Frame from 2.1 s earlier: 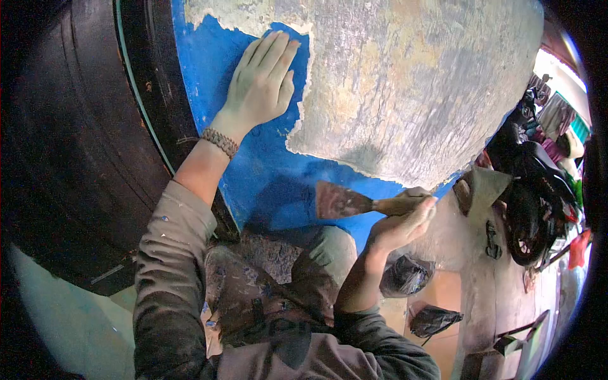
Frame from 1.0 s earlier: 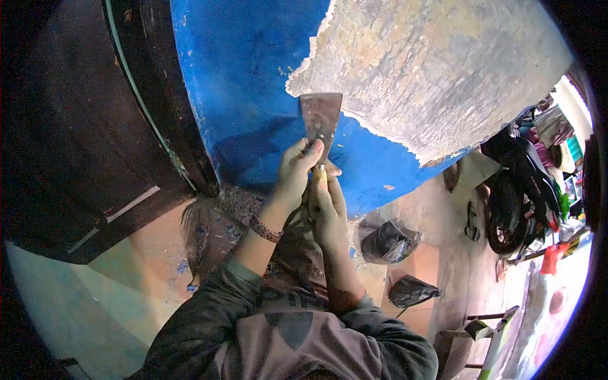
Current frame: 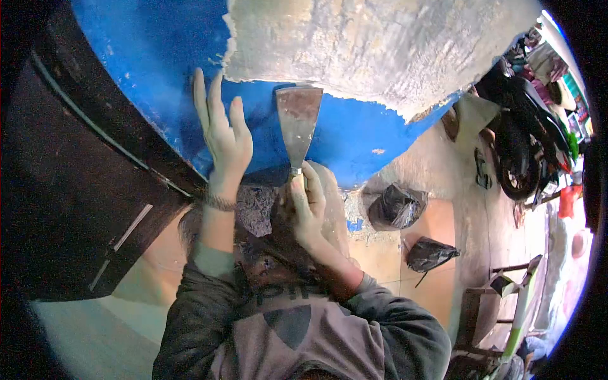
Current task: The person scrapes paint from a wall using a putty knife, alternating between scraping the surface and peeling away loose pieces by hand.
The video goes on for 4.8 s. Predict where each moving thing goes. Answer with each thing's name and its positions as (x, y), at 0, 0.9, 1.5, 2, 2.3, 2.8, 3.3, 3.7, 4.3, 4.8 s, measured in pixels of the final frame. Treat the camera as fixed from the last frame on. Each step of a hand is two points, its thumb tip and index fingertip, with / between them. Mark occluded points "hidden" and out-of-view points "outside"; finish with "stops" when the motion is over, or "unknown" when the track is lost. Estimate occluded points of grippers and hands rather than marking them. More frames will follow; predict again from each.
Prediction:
putty knife with wooden handle: (297, 152) (282, 153) (261, 132) (253, 123) (250, 119) (244, 122) (276, 152) (241, 159) (264, 162) (253, 163)
left hand: (235, 94)/(218, 73) (258, 117)/(238, 83) (250, 126)/(275, 130) (246, 120)/(265, 138) (247, 118)/(259, 142) (241, 120)/(254, 146) (265, 166)/(270, 175) (237, 171)/(240, 171) (181, 215)/(174, 210) (217, 211)/(210, 198)
right hand: (292, 180)/(291, 161) (280, 180)/(283, 165) (266, 164)/(264, 141) (256, 151)/(259, 127) (251, 152)/(256, 127) (246, 156)/(252, 132) (281, 182)/(282, 166) (255, 178)/(248, 170) (262, 174)/(256, 177) (251, 172)/(246, 178)

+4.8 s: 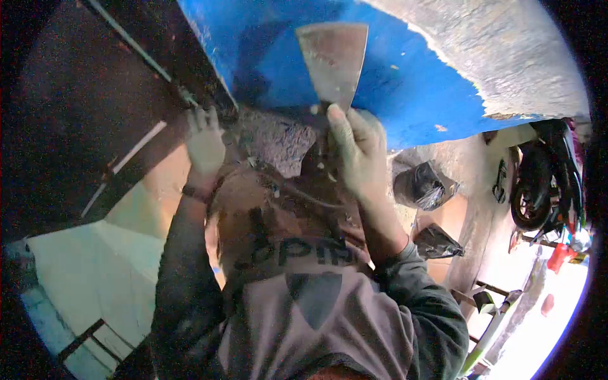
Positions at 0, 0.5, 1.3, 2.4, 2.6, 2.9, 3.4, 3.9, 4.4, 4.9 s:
putty knife with wooden handle: (335, 95) (380, 72) (378, 42) (369, 26) (360, 38) (365, 36) (364, 25) (374, 37) (372, 29) outside
left hand: (251, 142)/(244, 124) (240, 95)/(229, 79) (369, 15)/(383, 42) outside/(370, 21) (360, 1)/(362, 28) outside/(366, 22) outside/(369, 24) (371, 4)/(387, 47) outside/(384, 17) outside
right hand: (333, 106)/(316, 111) (368, 90)/(353, 75) (382, 78)/(377, 49) (366, 68)/(359, 40) (360, 66)/(355, 39) (363, 62)/(365, 36) (362, 63)/(367, 37) (380, 68)/(347, 54) (370, 54)/(337, 43) (384, 22)/(347, 23)

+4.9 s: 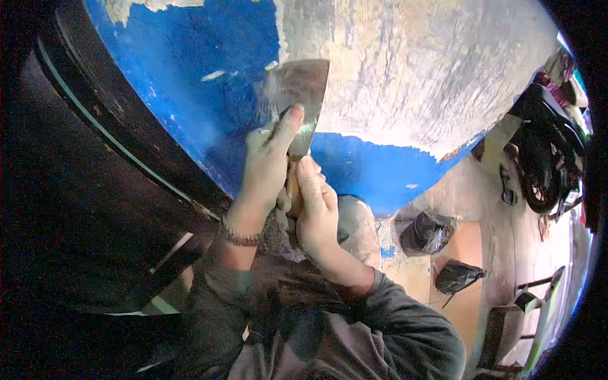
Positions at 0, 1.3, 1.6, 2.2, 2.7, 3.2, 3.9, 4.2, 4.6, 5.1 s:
putty knife with wooden handle: (299, 138) (313, 149) (318, 143) (313, 136) (308, 106) (316, 123) (313, 104) (307, 101) (310, 108) (307, 63)
left hand: (297, 108)/(307, 138) (309, 117)/(320, 140) (307, 120)/(327, 148) (307, 92)/(319, 125) (306, 73)/(320, 117) (309, 75)/(320, 101) (311, 56)/(320, 85) (310, 62)/(320, 93) (304, 58)/(323, 100) (301, 33)/(321, 70)
right hand: (307, 163)/(288, 169) (327, 169)/(305, 172) (330, 169)/(301, 174) (320, 153)/(298, 136) (317, 141)/(288, 140) (327, 138)/(299, 156) (331, 128)/(301, 160) (323, 123)/(296, 153) (323, 136)/(292, 144) (322, 94)/(294, 115)

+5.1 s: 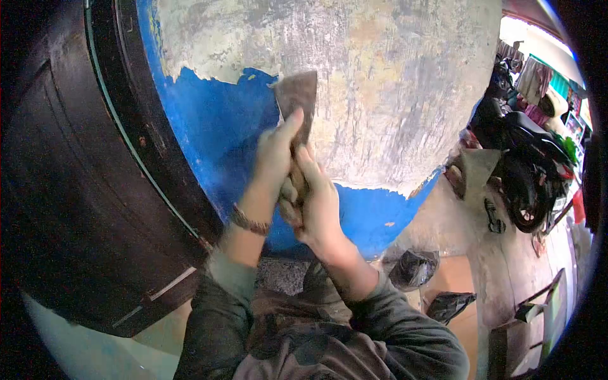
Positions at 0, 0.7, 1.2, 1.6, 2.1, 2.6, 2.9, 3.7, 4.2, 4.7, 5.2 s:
putty knife with wooden handle: (300, 133) (303, 143) (295, 113) (298, 144) (302, 171) (294, 140) (301, 162) (294, 131) (296, 143) (291, 114) (286, 114)
left hand: (297, 114)/(309, 136) (297, 104)/(309, 119) (293, 89)/(305, 115) (293, 116)/(309, 147) (298, 142)/(305, 146) (294, 118)/(307, 142) (294, 130)/(302, 141) (295, 106)/(306, 131) (294, 115)/(302, 127) (281, 84)/(299, 105) (280, 90)/(299, 115)
right hand: (307, 150)/(293, 162) (307, 151)/(290, 156) (309, 126)/(289, 148) (307, 159)/(290, 175) (306, 179)/(293, 194) (300, 157)/(284, 168) (302, 172)/(286, 175) (303, 148)/(286, 160) (301, 153)/(286, 167) (296, 130)/(282, 133) (294, 133)/(282, 142)

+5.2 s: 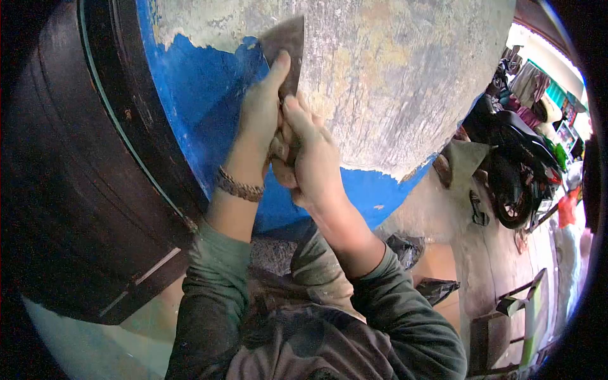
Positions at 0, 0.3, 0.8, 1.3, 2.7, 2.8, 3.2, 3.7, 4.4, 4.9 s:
putty knife with wooden handle: (289, 85) (290, 78) (292, 119) (301, 239) (293, 20) (301, 11) (301, 11) (325, 16) (260, 34) (323, 21)
left hand: (283, 61)/(301, 89) (286, 52)/(297, 74) (287, 92)/(301, 118) (289, 225)/(283, 225) (314, 73)/(292, 31) (314, 74)/(291, 32) (314, 74)/(285, 31) (312, 79)/(284, 38) (296, 83)/(267, 49) (305, 101)/(277, 66)
right hand: (299, 105)/(285, 114) (300, 93)/(284, 104) (305, 137)/(292, 159) (316, 252)/(318, 238) outside outside outside outside outside outside/(365, 4)

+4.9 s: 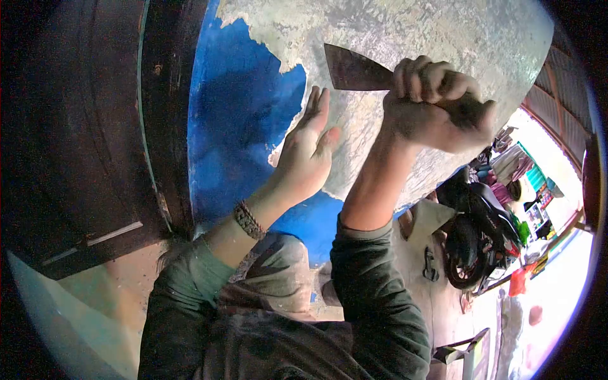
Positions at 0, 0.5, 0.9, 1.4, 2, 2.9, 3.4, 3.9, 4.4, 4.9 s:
putty knife with wooden handle: (385, 78) (356, 51) (309, 49) (374, 38) (357, 74) (321, 77) (343, 91) (323, 104) (334, 90) (348, 80)
left hand: (333, 129)/(320, 90) (309, 113)/(293, 82) (285, 116)/(264, 88) (258, 137)/(242, 118) (269, 142)/(251, 122) (283, 148)/(259, 127) (266, 145)/(245, 129) (277, 145)/(256, 130) (255, 130)/(241, 120) (220, 84)/(225, 55)
right hand: (463, 79)/(419, 81) (450, 26)/(410, 37) outside/(353, 13) (439, 0)/(412, 18) (458, 62)/(413, 70) (379, 20)/(358, 43) (433, 75)/(392, 86) (406, 82)/(374, 94) (431, 75)/(395, 87) (417, 48)/(375, 64)

